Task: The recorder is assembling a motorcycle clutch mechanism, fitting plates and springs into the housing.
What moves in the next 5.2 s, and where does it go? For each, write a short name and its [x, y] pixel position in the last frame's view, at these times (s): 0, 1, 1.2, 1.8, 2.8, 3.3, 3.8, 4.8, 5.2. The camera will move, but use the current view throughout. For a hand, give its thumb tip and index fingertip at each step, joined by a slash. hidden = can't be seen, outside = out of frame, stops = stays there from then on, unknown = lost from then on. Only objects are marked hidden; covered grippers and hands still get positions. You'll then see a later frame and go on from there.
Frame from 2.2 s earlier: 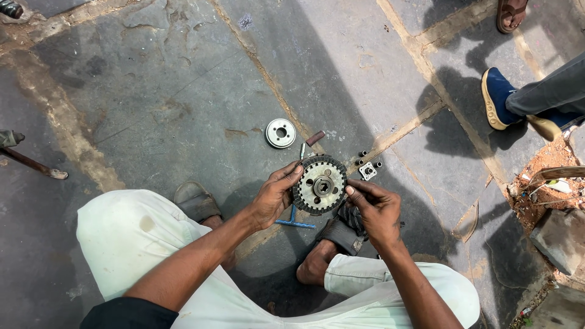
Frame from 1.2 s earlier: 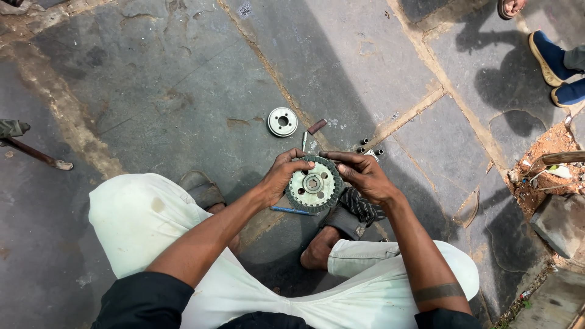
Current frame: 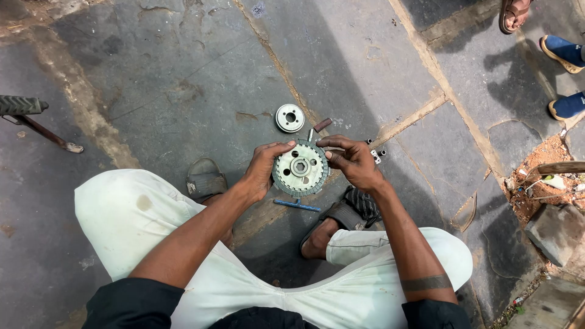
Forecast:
clutch hub with stacked plates: [301, 168] [274, 139] [255, 132] [261, 131] [266, 135] [279, 130] [297, 141] [311, 154] [311, 155]
round pressure plate with four posts: [290, 118] [290, 118] [290, 118] [290, 118] [274, 122] [374, 48] outside [347, 139] [329, 143]
left hand: [292, 143]/[299, 151] [255, 120]/[265, 117] [237, 114]/[245, 112] [240, 111]/[252, 113] [242, 114]/[259, 117] [250, 107]/[272, 109] [268, 115]/[294, 117] [287, 131]/[310, 136] [299, 139]/[317, 141]
right hand: [324, 156]/[316, 146] [309, 131]/[302, 125] [308, 151]/[307, 144] [270, 145]/[273, 122] [270, 138]/[271, 120] [402, 69]/[371, 14] outside [351, 183]/[355, 113] [324, 173]/[347, 124]

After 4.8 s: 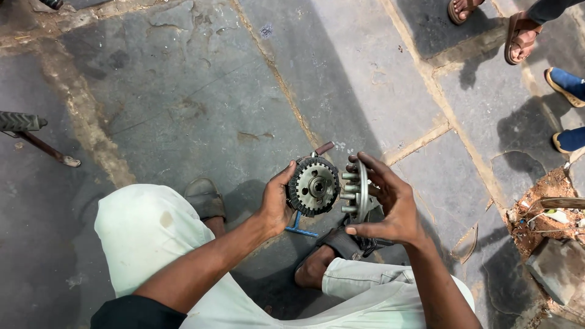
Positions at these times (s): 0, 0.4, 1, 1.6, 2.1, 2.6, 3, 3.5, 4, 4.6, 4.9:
clutch hub with stacked plates: [314, 186] [314, 187] [314, 185] [311, 186] [314, 183] [314, 182] [322, 183] [328, 187] [321, 187] [329, 173] [327, 178]
round pressure plate with four posts: [359, 191] [329, 181] [316, 179] [320, 177] [335, 173] [331, 173] [332, 175] [342, 180] [334, 185] [331, 178] [335, 192]
left hand: [291, 162]/[313, 167] [303, 171]/[321, 173] [307, 176]/[325, 173] [302, 174]/[321, 172] [301, 172]/[319, 173] [304, 174]/[324, 173] [310, 174]/[325, 162] [324, 206]/[327, 157] [325, 207]/[325, 158] [311, 155]/[314, 153] [314, 163]/[321, 164]
right hand: [356, 227]/[364, 154] [327, 209]/[352, 159] [316, 206]/[349, 164] [308, 210]/[350, 165] [306, 206]/[351, 166] [305, 208]/[347, 164] [315, 214]/[345, 158] [334, 219]/[343, 158] [329, 218]/[338, 163] [358, 174]/[345, 169] [354, 177]/[343, 171]

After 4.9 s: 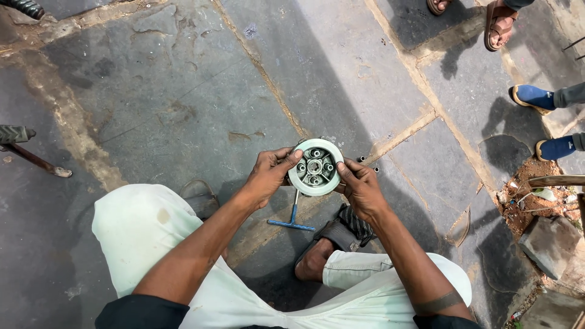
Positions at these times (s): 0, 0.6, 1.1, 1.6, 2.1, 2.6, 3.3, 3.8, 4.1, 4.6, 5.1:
clutch hub with stacked plates: [315, 167] [356, 200] [358, 207] [358, 206] [359, 219] [345, 216] [340, 207] [339, 204] [338, 204] [324, 191] [323, 193]
round pressure plate with four posts: [315, 168] [356, 201] [358, 208] [358, 206] [359, 219] [345, 216] [340, 207] [339, 204] [338, 204] [324, 191] [323, 194]
dark striped rag: [356, 224] [356, 224] [356, 224] [356, 224] [356, 224] [426, 214] [393, 212] [336, 237] stops
single coil spring: [363, 173] [363, 173] [363, 173] [363, 173] [363, 173] [363, 173] [363, 173] [363, 173] [360, 172] [355, 160] [345, 163]
left hand: [300, 153]/[308, 154] [345, 182]/[352, 169] [357, 189]/[355, 177] [352, 182]/[362, 188] [356, 198]/[356, 205] [342, 194]/[343, 205] [337, 186]/[338, 198] [334, 185]/[338, 196] [332, 187]/[335, 196] [320, 173]/[321, 180] [318, 174]/[321, 183]
right hand: [341, 163]/[330, 159] [382, 207]/[368, 201] [383, 215]/[370, 208] [381, 208]/[369, 199] [388, 216]/[392, 213] [383, 228]/[391, 227] [350, 235]/[351, 233] [357, 182]/[362, 180] [354, 183]/[359, 177] [345, 182]/[349, 171] [327, 188]/[332, 176]

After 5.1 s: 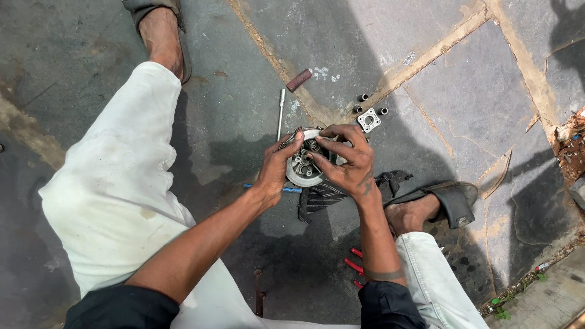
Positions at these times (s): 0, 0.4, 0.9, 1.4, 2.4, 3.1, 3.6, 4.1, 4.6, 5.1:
clutch hub with stacked plates: [308, 158] [306, 162] [310, 166] [313, 170] [316, 161] [341, 186] [350, 191] [347, 189] [350, 192] [349, 194]
round pressure plate with four posts: [308, 160] [306, 162] [310, 166] [313, 170] [316, 161] [341, 186] [350, 191] [347, 189] [350, 192] [349, 194]
single coil spring: [313, 145] [310, 147] [318, 150] [322, 152] [320, 146] [346, 180] [363, 180] [358, 176] [360, 180] [358, 182]
bunch of three coil springs: [368, 106] [368, 106] [368, 106] [376, 103] [423, 108] [416, 252] [404, 237] [403, 219] [389, 214] [388, 219]
left hand: [298, 134]/[309, 139] [297, 137]/[307, 146] [301, 143]/[305, 154] [304, 143]/[309, 154] [306, 132]/[319, 142] [333, 156]/[347, 165] [341, 160]/[353, 170] [337, 158]/[349, 170] [341, 161]/[352, 170] [338, 163]/[352, 173]
right hand: [310, 156]/[317, 139] [322, 150]/[329, 138] [379, 111]/[379, 103] [372, 105]/[386, 104] [435, 108]/[428, 98] [417, 202]/[394, 195] [395, 219]/[385, 205] [380, 214]/[382, 194] [367, 213]/[376, 191] [363, 217]/[372, 192]

